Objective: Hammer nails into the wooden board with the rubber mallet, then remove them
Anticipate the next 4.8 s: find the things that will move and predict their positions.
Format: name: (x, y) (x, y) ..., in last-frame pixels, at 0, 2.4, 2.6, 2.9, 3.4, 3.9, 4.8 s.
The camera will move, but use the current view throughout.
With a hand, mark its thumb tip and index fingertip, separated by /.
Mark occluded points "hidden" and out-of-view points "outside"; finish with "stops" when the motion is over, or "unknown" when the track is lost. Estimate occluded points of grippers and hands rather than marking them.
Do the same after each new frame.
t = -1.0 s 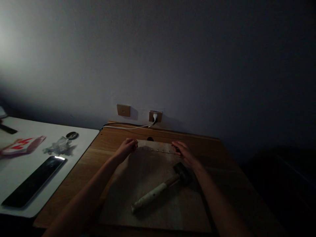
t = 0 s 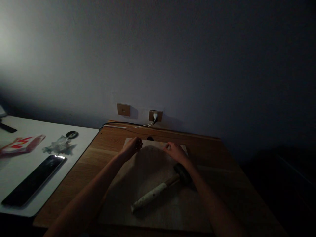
right hand: (163, 149)/(166, 149) (144, 156)/(142, 151) (151, 153)/(148, 147) (162, 154)/(161, 150) (164, 159)/(163, 155) (173, 167)/(170, 163) (194, 186)/(194, 177)

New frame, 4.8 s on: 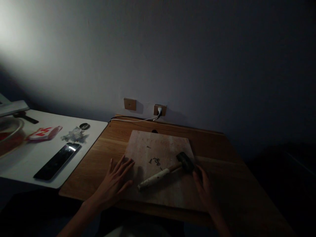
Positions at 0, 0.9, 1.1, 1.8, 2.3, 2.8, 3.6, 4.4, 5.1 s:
rubber mallet with white grip: (169, 170) (169, 170) (169, 170) (169, 170) (169, 170) (184, 175) (152, 158) (129, 148) (128, 148)
square wooden board: (160, 166) (129, 155) (129, 155) (150, 162) (172, 172) stops
left hand: (130, 181)/(135, 163) (95, 159)/(101, 151) unknown
right hand: (195, 172)/(195, 165) (156, 168)/(156, 160) (157, 168)/(157, 159) (185, 169)/(185, 168) (215, 179)/(214, 177) (207, 179)/(208, 169) (179, 159)/(178, 151) (159, 146)/(156, 145) (155, 142)/(151, 143)

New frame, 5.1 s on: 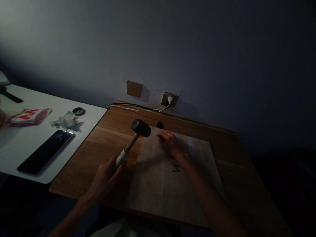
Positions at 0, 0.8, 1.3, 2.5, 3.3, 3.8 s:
rubber mallet with white grip: (130, 145) (138, 147) (145, 141) (145, 144) (146, 144) (152, 143)
left hand: (124, 164)/(121, 168) (130, 165)/(128, 166) (135, 157)/(132, 157) (139, 162)/(135, 164) (141, 161)/(138, 161) (141, 158)/(139, 158)
right hand: (161, 138)/(156, 138) (158, 138)/(160, 126) (167, 144)/(167, 134) (165, 140)/(162, 139) (165, 138)/(163, 133) (174, 142)/(172, 130)

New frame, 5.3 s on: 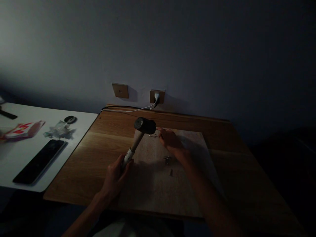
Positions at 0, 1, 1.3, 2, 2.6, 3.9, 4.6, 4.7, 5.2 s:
rubber mallet with white grip: (136, 142) (141, 144) (145, 142) (149, 143) (147, 141) (155, 143) (153, 142) (153, 143) (150, 142)
small metal nail: hidden hidden hidden hidden hidden hidden (174, 141) (177, 134) (169, 133)
left hand: (131, 161)/(131, 160) (133, 162)/(131, 163) (134, 159)/(133, 158) (142, 158)/(140, 158) (141, 158)/(140, 159) (143, 159)/(142, 157) (149, 161)/(146, 159) (149, 160)/(147, 159) (143, 159)/(142, 159)
right hand: (162, 137)/(155, 131) (159, 137)/(159, 128) (160, 138)/(159, 129) (171, 158)/(165, 154) (167, 137)/(162, 131) (173, 141)/(175, 129) (174, 146)/(171, 139) (176, 141)/(173, 133) (171, 138)/(164, 130)

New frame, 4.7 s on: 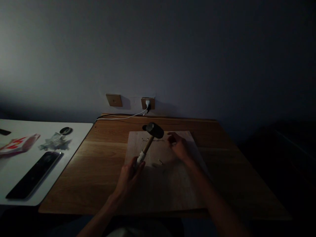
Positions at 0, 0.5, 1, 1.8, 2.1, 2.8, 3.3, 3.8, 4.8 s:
rubber mallet with white grip: (147, 146) (144, 146) (149, 141) (151, 145) (151, 145) (151, 146) (158, 142) stops
left hand: (144, 163)/(142, 162) (138, 162)/(137, 163) (139, 156)/(138, 157) (145, 160)/(143, 160) (144, 161)/(142, 161) (145, 160)/(143, 161) (149, 156)/(148, 157) stops
right hand: (169, 143)/(165, 136) (164, 140)/(158, 134) (164, 141)/(162, 132) (164, 166)/(161, 168) (163, 167)/(161, 169) (171, 141)/(167, 140) (170, 141)/(171, 132) (168, 174)/(162, 175) (177, 141)/(174, 137)

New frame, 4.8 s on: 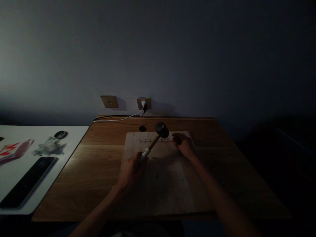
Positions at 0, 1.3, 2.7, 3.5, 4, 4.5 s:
rubber mallet with white grip: (153, 144) (157, 142) (172, 142) (162, 168) (185, 170) (185, 170)
square wooden board: (159, 169) (159, 169) (159, 169) (159, 169) (159, 169) (182, 163)
small metal nail: hidden (170, 155) (180, 141) stops
left hand: (146, 159)/(145, 157) (149, 157)/(148, 157) (161, 153)/(160, 153) (141, 182)/(149, 170) (132, 187)/(134, 172) (146, 181)/(148, 165)
right hand: (174, 141)/(171, 137) (173, 158)/(167, 158) (176, 140)/(182, 132) (186, 142)/(186, 133) (197, 170)/(192, 160) (217, 168)/(211, 159)

